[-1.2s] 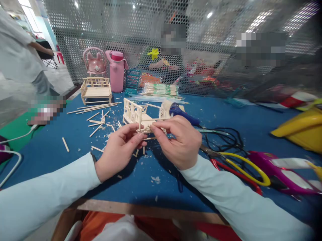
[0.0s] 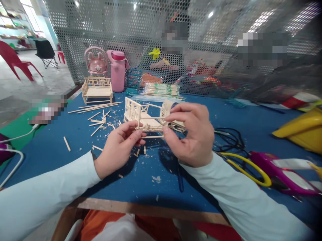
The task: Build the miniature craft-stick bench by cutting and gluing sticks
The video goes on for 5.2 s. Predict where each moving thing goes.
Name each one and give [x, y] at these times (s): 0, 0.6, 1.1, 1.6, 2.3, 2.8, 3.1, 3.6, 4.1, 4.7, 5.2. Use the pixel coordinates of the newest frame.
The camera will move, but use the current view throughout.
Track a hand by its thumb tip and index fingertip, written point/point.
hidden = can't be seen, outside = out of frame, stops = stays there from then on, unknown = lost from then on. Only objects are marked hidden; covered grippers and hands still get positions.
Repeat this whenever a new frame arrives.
partly built craft-stick bench with cross-braced sides: [147, 121] [155, 128] [148, 118] [151, 116] [163, 126] [161, 128] [161, 128] [161, 127] [161, 124] [156, 120] [148, 116]
left hand: [147, 130]/[143, 125] [145, 129]/[137, 124] [133, 122]/[128, 117] [139, 130]/[129, 129] [154, 149]/[146, 140] [156, 144]/[147, 142] [156, 144]/[149, 143] [155, 142]/[150, 143] [148, 134]/[150, 136] [145, 130]/[145, 132] [140, 125]/[140, 127]
right hand: [169, 125]/[167, 120] [168, 102]/[159, 109] [187, 120]/[191, 123] [169, 108]/[171, 110] [178, 112]/[178, 113] [177, 115]/[175, 116] [177, 115]/[175, 116] [177, 115]/[174, 116] [182, 112]/[181, 113] [179, 138]/[179, 143] [146, 153]/[144, 156]

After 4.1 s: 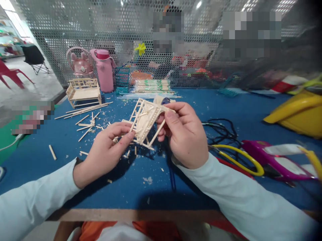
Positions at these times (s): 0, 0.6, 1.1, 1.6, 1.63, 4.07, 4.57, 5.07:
partly built craft-stick bench with cross-braced sides: [146, 123] [140, 118] [132, 115] [136, 121] [136, 121] [132, 119] [134, 117] [135, 117]
short wooden stick piece: [135, 151] [135, 151] [136, 152] hidden hidden hidden [132, 132] [133, 133]
left hand: [134, 134]/[137, 135] [129, 130]/[131, 132] [124, 125]/[126, 127] [127, 132]/[127, 137] [127, 132]/[126, 137] [127, 129]/[127, 131] [129, 131]/[129, 131] [133, 133]/[131, 134]
right hand: [164, 108]/[164, 108] [161, 135]/[161, 141] [137, 152]/[136, 156] [171, 144]/[159, 151] [170, 141]/[159, 147] unknown

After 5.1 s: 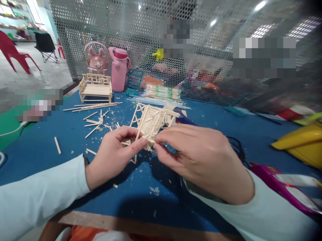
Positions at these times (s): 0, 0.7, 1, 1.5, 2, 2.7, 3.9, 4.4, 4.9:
partly built craft-stick bench with cross-braced sides: [151, 123] [152, 124] [152, 124] [152, 125] [153, 125] [155, 126] [144, 127] [152, 148] [153, 146]
short wooden stick piece: [151, 141] [150, 141] [150, 141] [157, 140] [165, 140] [167, 157] [181, 164] [163, 137] [149, 161]
left hand: [147, 139]/[143, 139] [147, 141]/[146, 142] [147, 141]/[146, 143] [148, 142]/[146, 142] [138, 133]/[140, 120] [141, 135]/[134, 112] [126, 134]/[126, 129] [124, 135]/[127, 133] [128, 126]/[132, 124]
right hand: [156, 141]/[154, 145] [155, 143]/[157, 149] [157, 142]/[157, 148] [164, 139]/[162, 147] [172, 138]/[171, 142] [173, 153]/[171, 158] [188, 160]/[185, 166] [168, 135]/[169, 141] [158, 163]/[154, 169]

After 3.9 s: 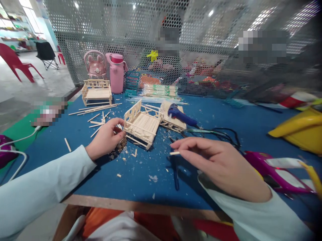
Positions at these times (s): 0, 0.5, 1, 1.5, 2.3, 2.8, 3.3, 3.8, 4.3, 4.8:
partly built craft-stick bench with cross-braced sides: [143, 125] [150, 142] [151, 141] [151, 139] [147, 137] stops
short wooden stick piece: [175, 153] [158, 132] [146, 152] [151, 134] [141, 133] [140, 133] [140, 133] hidden hidden hidden
left hand: [126, 132]/[127, 127] [125, 133]/[128, 131] [128, 125]/[132, 122] [137, 123]/[134, 127] [134, 137]/[136, 135] [135, 136]/[137, 132] [135, 137]/[137, 133] [133, 134]/[137, 130] [133, 135]/[139, 134] [125, 128]/[131, 120]
right hand: [179, 149]/[179, 155] [162, 129]/[163, 134] [154, 153]/[151, 158] [155, 132]/[152, 136] [144, 132]/[144, 134] [142, 132]/[142, 135] [142, 133]/[142, 135] [144, 136]/[141, 133] [140, 136]/[133, 137] [145, 137]/[141, 135]

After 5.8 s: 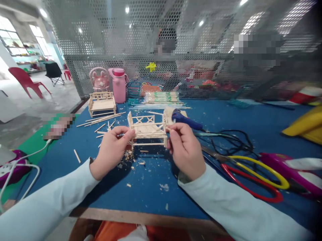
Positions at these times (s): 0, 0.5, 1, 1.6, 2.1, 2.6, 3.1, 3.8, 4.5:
partly built craft-stick bench with cross-braced sides: [148, 129] [147, 130] [149, 132] [148, 136] [145, 135] [146, 135] [146, 135] [146, 135] [140, 124]
short wooden stick piece: [169, 127] [180, 123] [186, 121] [144, 138] [136, 139] [136, 137] [137, 137] [136, 138] hidden
left hand: [138, 128]/[134, 135] [140, 133]/[136, 133] [144, 136]/[137, 135] [143, 142]/[142, 140] [143, 142]/[143, 139] [142, 140]/[142, 138] [143, 142]/[143, 139] [143, 141]/[143, 138] [133, 126]/[128, 127]
right hand: [171, 129]/[167, 130] [178, 124]/[176, 126] [185, 123]/[185, 119] [149, 138]/[146, 133] [141, 142]/[144, 142] [140, 138]/[143, 139] [141, 140]/[146, 142] [141, 138]/[145, 140] [182, 124]/[176, 122]

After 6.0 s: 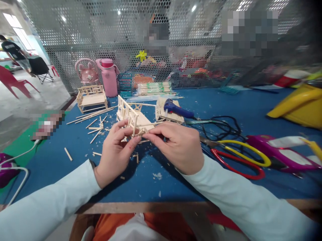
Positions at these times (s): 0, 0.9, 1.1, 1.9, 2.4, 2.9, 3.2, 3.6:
partly built craft-stick bench with cross-braced sides: [138, 120] [122, 111] [120, 111] [128, 114] [134, 114] [139, 123] stops
short wooden stick piece: [142, 135] [156, 142] [154, 144] [154, 144] [154, 144] hidden hidden hidden
tiny wooden stick offcut: [122, 177] [122, 177] [122, 177] [122, 177] [137, 153] [158, 117] [146, 116] [140, 112]
left hand: [138, 139]/[139, 132] [110, 109]/[111, 109] [107, 107]/[107, 107] [117, 112]/[119, 112] [124, 109]/[126, 111] [138, 127]/[138, 122] [138, 125]/[139, 123] [135, 125]/[138, 123]
right hand: [145, 133]/[148, 136] [157, 143]/[164, 148] [153, 144]/[157, 142] [133, 161]/[129, 162] [124, 175]/[125, 179] [162, 112]/[162, 118] [147, 113]/[146, 116] [141, 114]/[135, 110]

